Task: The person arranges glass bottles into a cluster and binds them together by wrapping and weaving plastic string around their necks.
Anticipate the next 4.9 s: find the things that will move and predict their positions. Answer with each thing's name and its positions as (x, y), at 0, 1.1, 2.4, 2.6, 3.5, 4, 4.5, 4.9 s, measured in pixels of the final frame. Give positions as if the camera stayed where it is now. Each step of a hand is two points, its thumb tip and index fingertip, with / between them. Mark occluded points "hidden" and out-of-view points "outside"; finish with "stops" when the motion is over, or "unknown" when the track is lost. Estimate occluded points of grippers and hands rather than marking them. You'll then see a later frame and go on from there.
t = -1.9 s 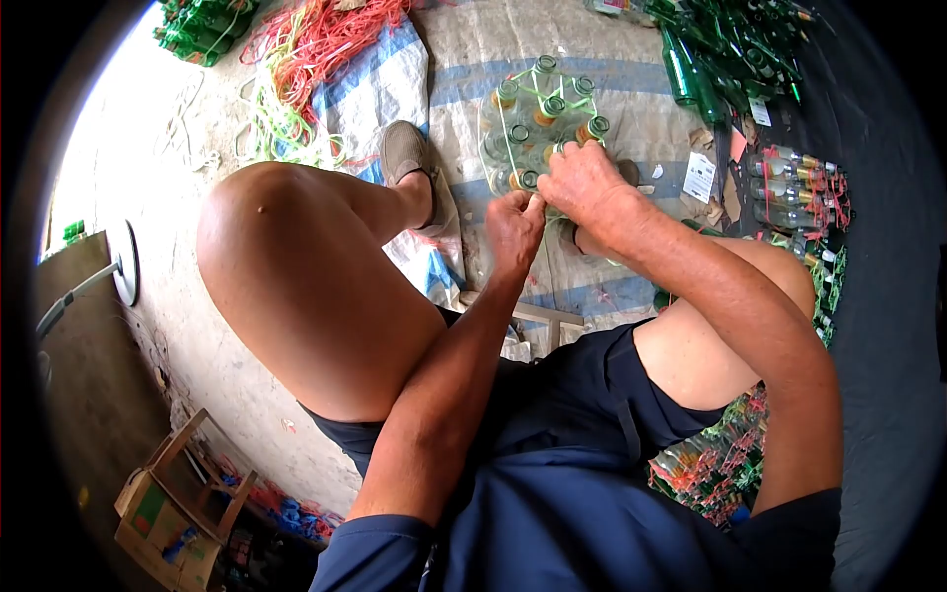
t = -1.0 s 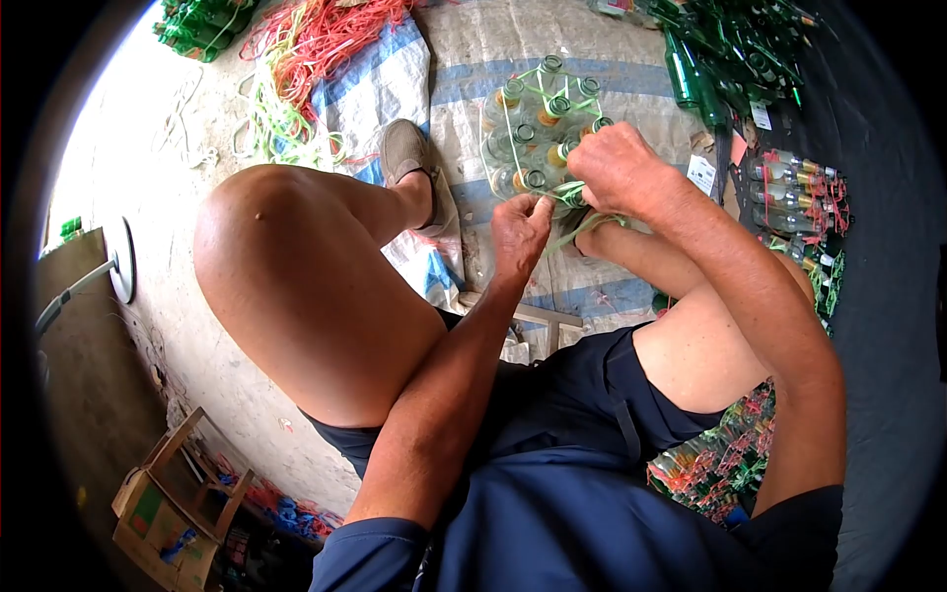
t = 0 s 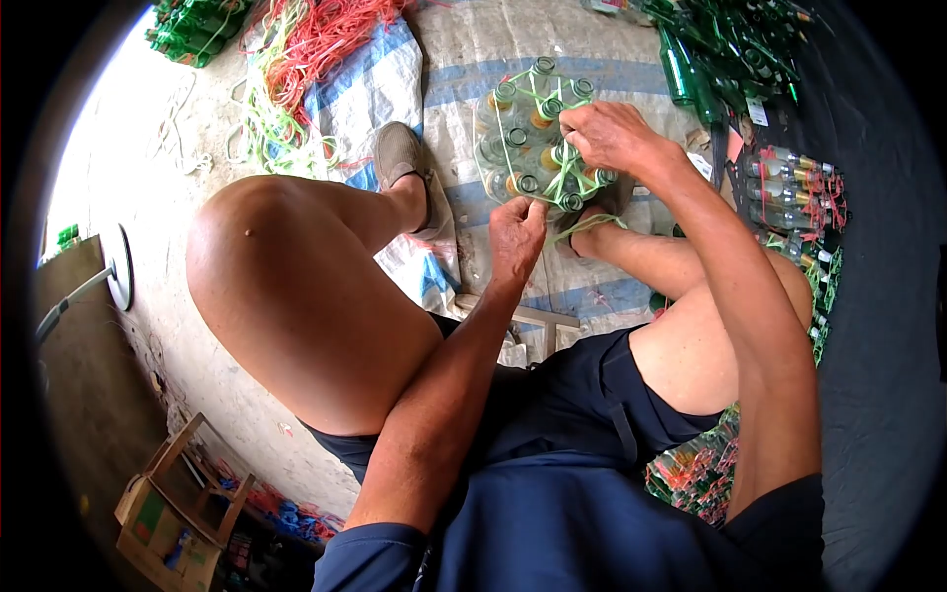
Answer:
light green plastic string: (558, 181) (537, 198) (537, 185) (533, 187) (527, 191) (537, 197) (553, 206) (542, 202)
left hand: (542, 201)/(542, 221) (524, 209)/(524, 216) (533, 166)/(526, 161) (528, 167)/(519, 163) (516, 169)/(503, 173) (522, 186)/(509, 183) (547, 211)/(543, 209) (534, 206)/(534, 207)
right hand: (571, 133)/(578, 131) (555, 200)/(570, 155) (569, 195)/(574, 155) (569, 194)/(574, 155) (555, 214)/(574, 203) (577, 213)/(584, 200) (612, 192)/(603, 178) (574, 177)/(560, 177)

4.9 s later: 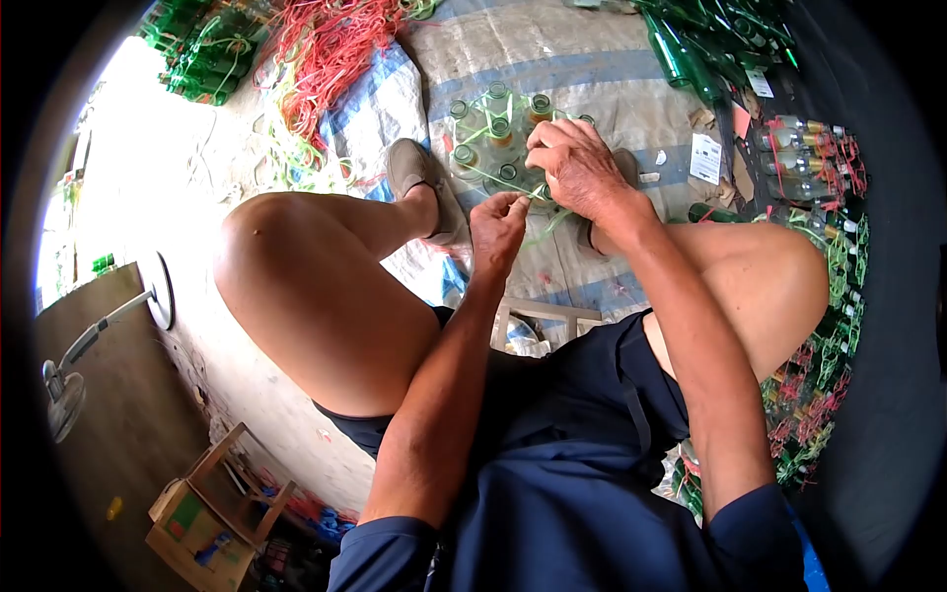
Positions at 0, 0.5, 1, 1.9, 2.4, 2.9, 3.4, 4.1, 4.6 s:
light green plastic string: (534, 194) (525, 190) (525, 189) (537, 174) (537, 170) (536, 170) (535, 172) (528, 183) (536, 175)
left hand: (526, 198)/(528, 200) (521, 193)/(518, 195) (518, 187)/(515, 200) (521, 183)/(522, 200) (523, 181)/(529, 201) (525, 182)/(531, 201) (523, 188)/(527, 199) (514, 196)/(507, 203) (517, 172)/(512, 173)
right hand: (553, 163)/(539, 165) (553, 174)/(527, 185) (551, 179)/(532, 188) (563, 153)/(562, 147) (554, 127)/(552, 124) (552, 121)/(547, 121) (553, 122)/(548, 120) (541, 186)/(546, 141) (545, 188)/(552, 138)

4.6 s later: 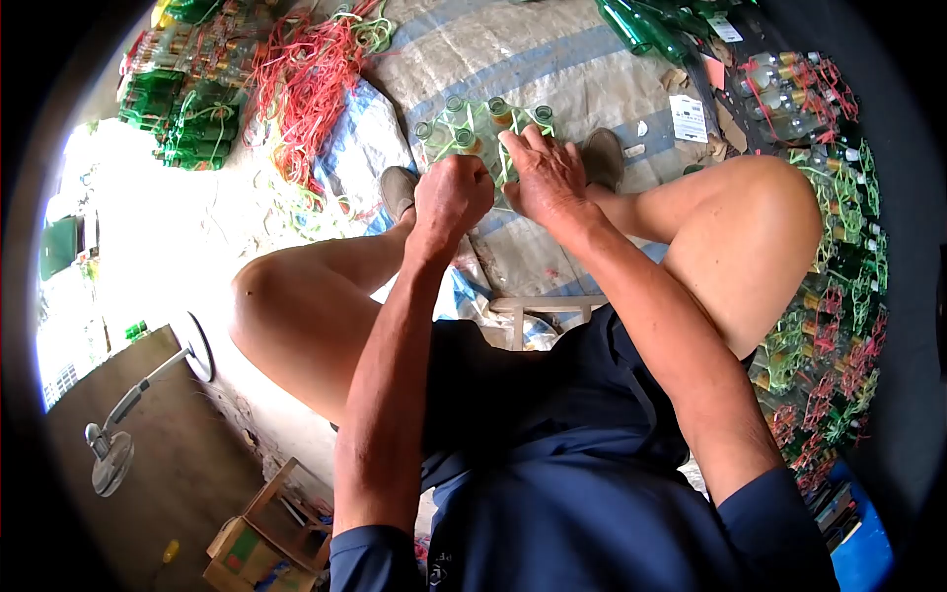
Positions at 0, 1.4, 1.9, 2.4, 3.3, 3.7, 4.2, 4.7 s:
light green plastic string: (500, 175) (474, 191) (465, 190) (465, 185) (454, 183) (452, 181) (463, 175) (461, 167)
left hand: (480, 176)/(478, 178) (461, 184)/(457, 184) (461, 190)/(460, 191) (461, 187)/(461, 189) (456, 180)/(459, 191) stops
right hand: (514, 185)/(507, 136) (506, 179)/(504, 137) (504, 181)/(502, 136) (478, 167)/(462, 169) (475, 179)/(460, 184) (464, 171)/(457, 172) (476, 152)/(467, 153) (474, 140)/(466, 138)

